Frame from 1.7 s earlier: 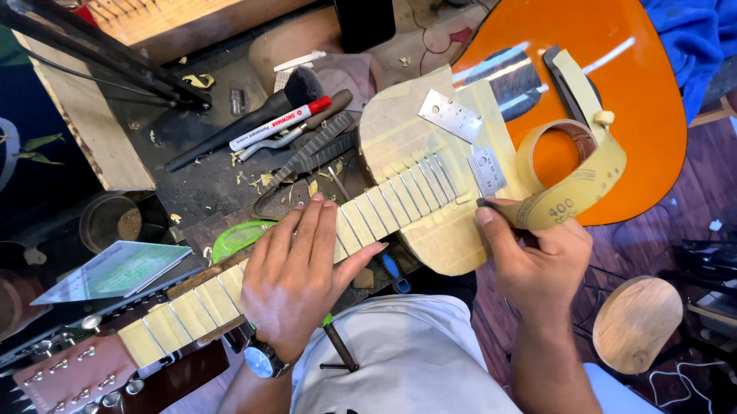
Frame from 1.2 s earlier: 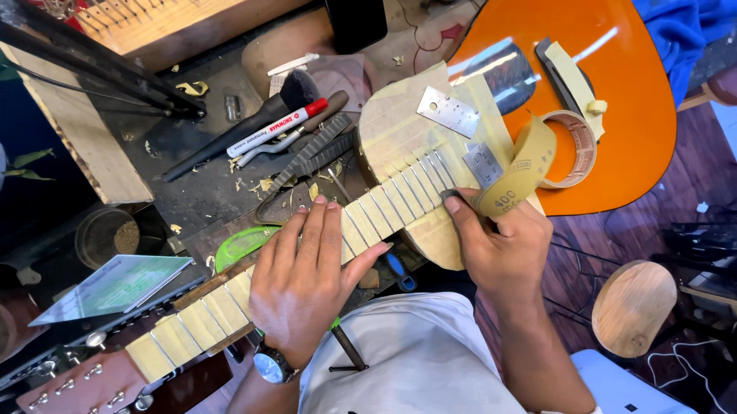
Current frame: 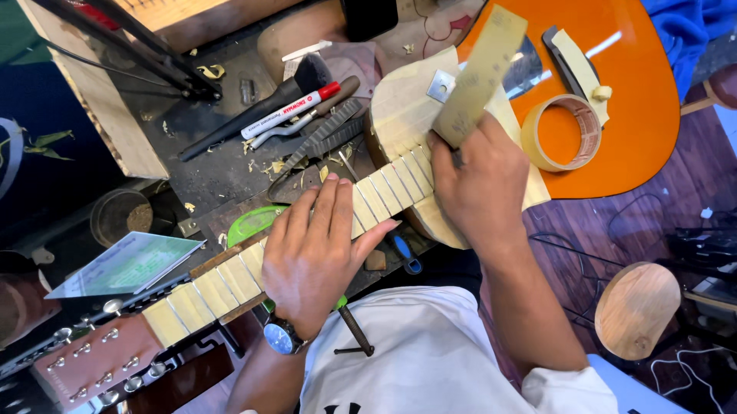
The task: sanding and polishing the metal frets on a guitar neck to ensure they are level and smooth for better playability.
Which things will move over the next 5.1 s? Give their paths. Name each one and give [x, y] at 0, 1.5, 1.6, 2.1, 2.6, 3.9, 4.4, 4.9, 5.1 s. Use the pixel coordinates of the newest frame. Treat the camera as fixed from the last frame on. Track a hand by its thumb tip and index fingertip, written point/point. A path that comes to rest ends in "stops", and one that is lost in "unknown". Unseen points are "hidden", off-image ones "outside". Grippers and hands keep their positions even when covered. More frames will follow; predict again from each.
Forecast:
400-grit sandpaper strip: [481, 76] [508, 94] [521, 126] [581, 189] [576, 235] [614, 239] [608, 241] [611, 253] [620, 255]
left hand: [399, 223]/[345, 185] [399, 221]/[343, 185] [400, 220]/[344, 184] [398, 221]/[344, 187] [432, 261]/[407, 241] outside unknown
right hand: [437, 142]/[450, 149] [448, 160]/[454, 159] [456, 166]/[458, 167] [491, 209]/[497, 207] [482, 268]/[493, 259] [493, 281]/[499, 269] [489, 280]/[498, 268] [496, 289]/[506, 275] [503, 290]/[512, 275]

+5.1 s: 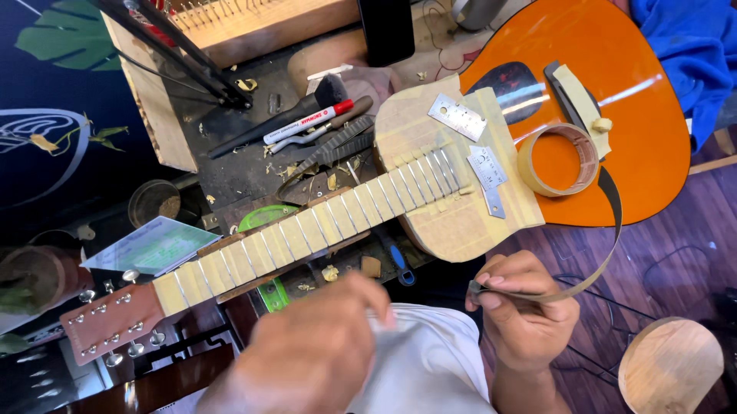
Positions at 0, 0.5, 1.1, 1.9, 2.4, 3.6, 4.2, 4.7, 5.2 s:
400-grit sandpaper strip: [599, 270] [537, 253] [546, 266] [613, 215] [554, 228] [643, 216] [674, 290] [707, 327] [677, 319]
left hand: [376, 357]/[359, 373] [445, 285]/[456, 267] [451, 282]/[446, 276] [447, 285]/[454, 287] [451, 297]/[453, 298] [455, 282]/[472, 267] [493, 291]/[508, 270] [509, 283]/[523, 271] [504, 281]/[510, 265]
right hand: [482, 296]/[492, 282] [463, 289]/[470, 273] [449, 296]/[468, 277] [555, 317]/[553, 304] [522, 324]/[510, 305] [545, 312]/[553, 303] [548, 332]/[545, 335] [533, 334]/[541, 335] [538, 332]/[531, 330]

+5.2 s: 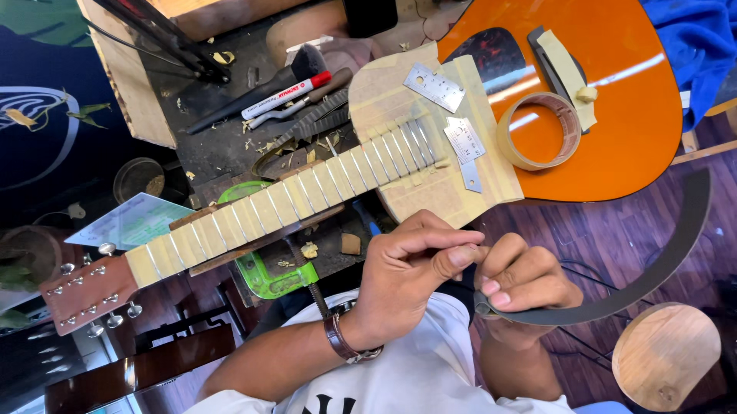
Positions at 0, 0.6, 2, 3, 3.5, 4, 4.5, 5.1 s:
400-grit sandpaper strip: [639, 287] [592, 233] [488, 211] [482, 167] [451, 151] [474, 151] [489, 182] [493, 213]
left hand: [470, 253]/[477, 237] [369, 210]/[391, 204] [405, 239]/[405, 208] [394, 241]/[416, 234] [415, 253]/[429, 249] [409, 252]/[421, 249] [407, 252]/[416, 252] [411, 258]/[414, 259]
right hand: [500, 304]/[495, 303] [486, 286]/[496, 287] [421, 232]/[426, 221] [461, 264]/[449, 246] [445, 268]/[436, 253] [442, 266]/[429, 243] [446, 266]/[440, 250] [448, 271]/[444, 276]

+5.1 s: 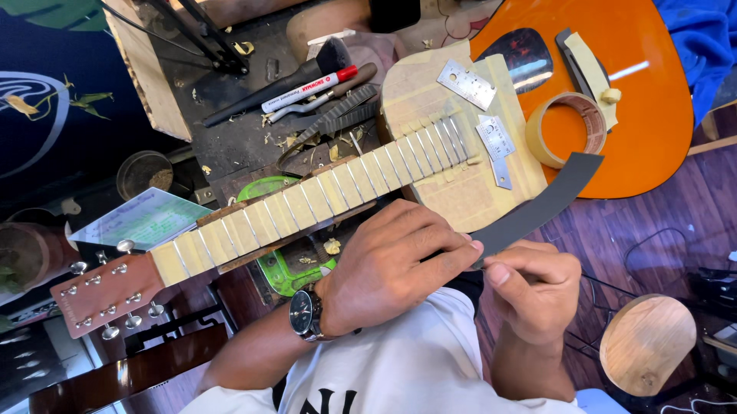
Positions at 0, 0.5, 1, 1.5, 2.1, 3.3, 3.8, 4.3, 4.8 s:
400-grit sandpaper strip: [547, 207] [541, 171] [543, 175] [536, 173] [542, 200] [542, 307] [566, 277] [585, 315] [573, 280]
left hand: [471, 251]/[475, 252] [478, 256]/[481, 252] [468, 248]/[475, 236] [465, 249]/[469, 237] [462, 260]/[463, 255] [483, 263]/[481, 270] [540, 234]/[533, 250] [552, 272]/[555, 276] [460, 259]/[463, 263]
right hand: [492, 264]/[484, 269] [488, 259]/[487, 257] [510, 274]/[490, 249] [482, 289]/[479, 248] [498, 298]/[489, 277] [493, 286]/[491, 273] [529, 269]/[519, 263] [550, 304]/[535, 280] [470, 288]/[471, 265]

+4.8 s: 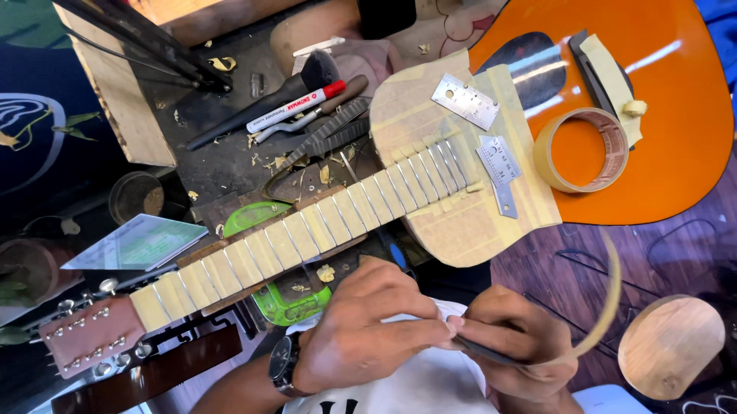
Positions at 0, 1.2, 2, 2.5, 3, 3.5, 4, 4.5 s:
400-grit sandpaper strip: [576, 351] [578, 168] [512, 84] [501, 85] [542, 141] [569, 145] [555, 134] [556, 142]
left hand: [445, 326]/[449, 331] [347, 212]/[343, 202] [394, 240]/[339, 172] [390, 230]/[338, 173] [386, 226]/[339, 177] stops
right hand: [463, 339]/[463, 316] [450, 193]/[458, 192] [432, 149]/[437, 154] [431, 148]/[444, 171] [438, 165]/[445, 177] [441, 172]/[446, 183] [437, 168]/[443, 171] [448, 178]/[453, 182]

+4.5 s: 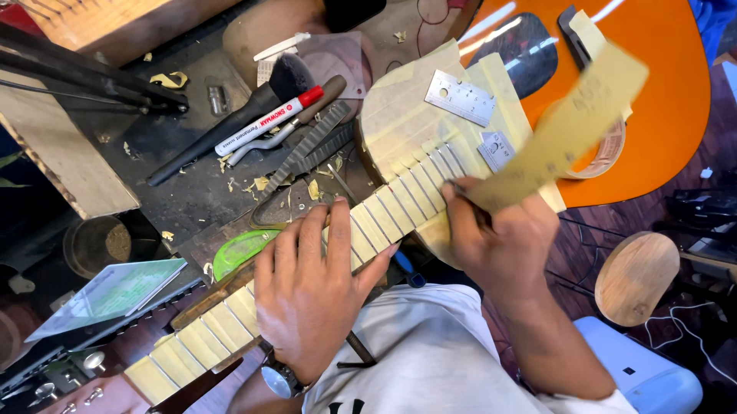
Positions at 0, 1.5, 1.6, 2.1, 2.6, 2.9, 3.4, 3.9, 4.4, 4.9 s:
400-grit sandpaper strip: [561, 136] [514, 92] [476, 74] [468, 78] [597, 184] [572, 170] [546, 152] [563, 163] [560, 160] [575, 164]
right hand: [450, 182]/[455, 185] [436, 163]/[444, 173] [431, 158]/[438, 166] [435, 158]/[443, 168] [468, 208]/[475, 205] [462, 201]/[461, 199] [450, 186]/[457, 189] [451, 192]/[455, 195] [451, 189]/[458, 190] [451, 187]/[454, 185]

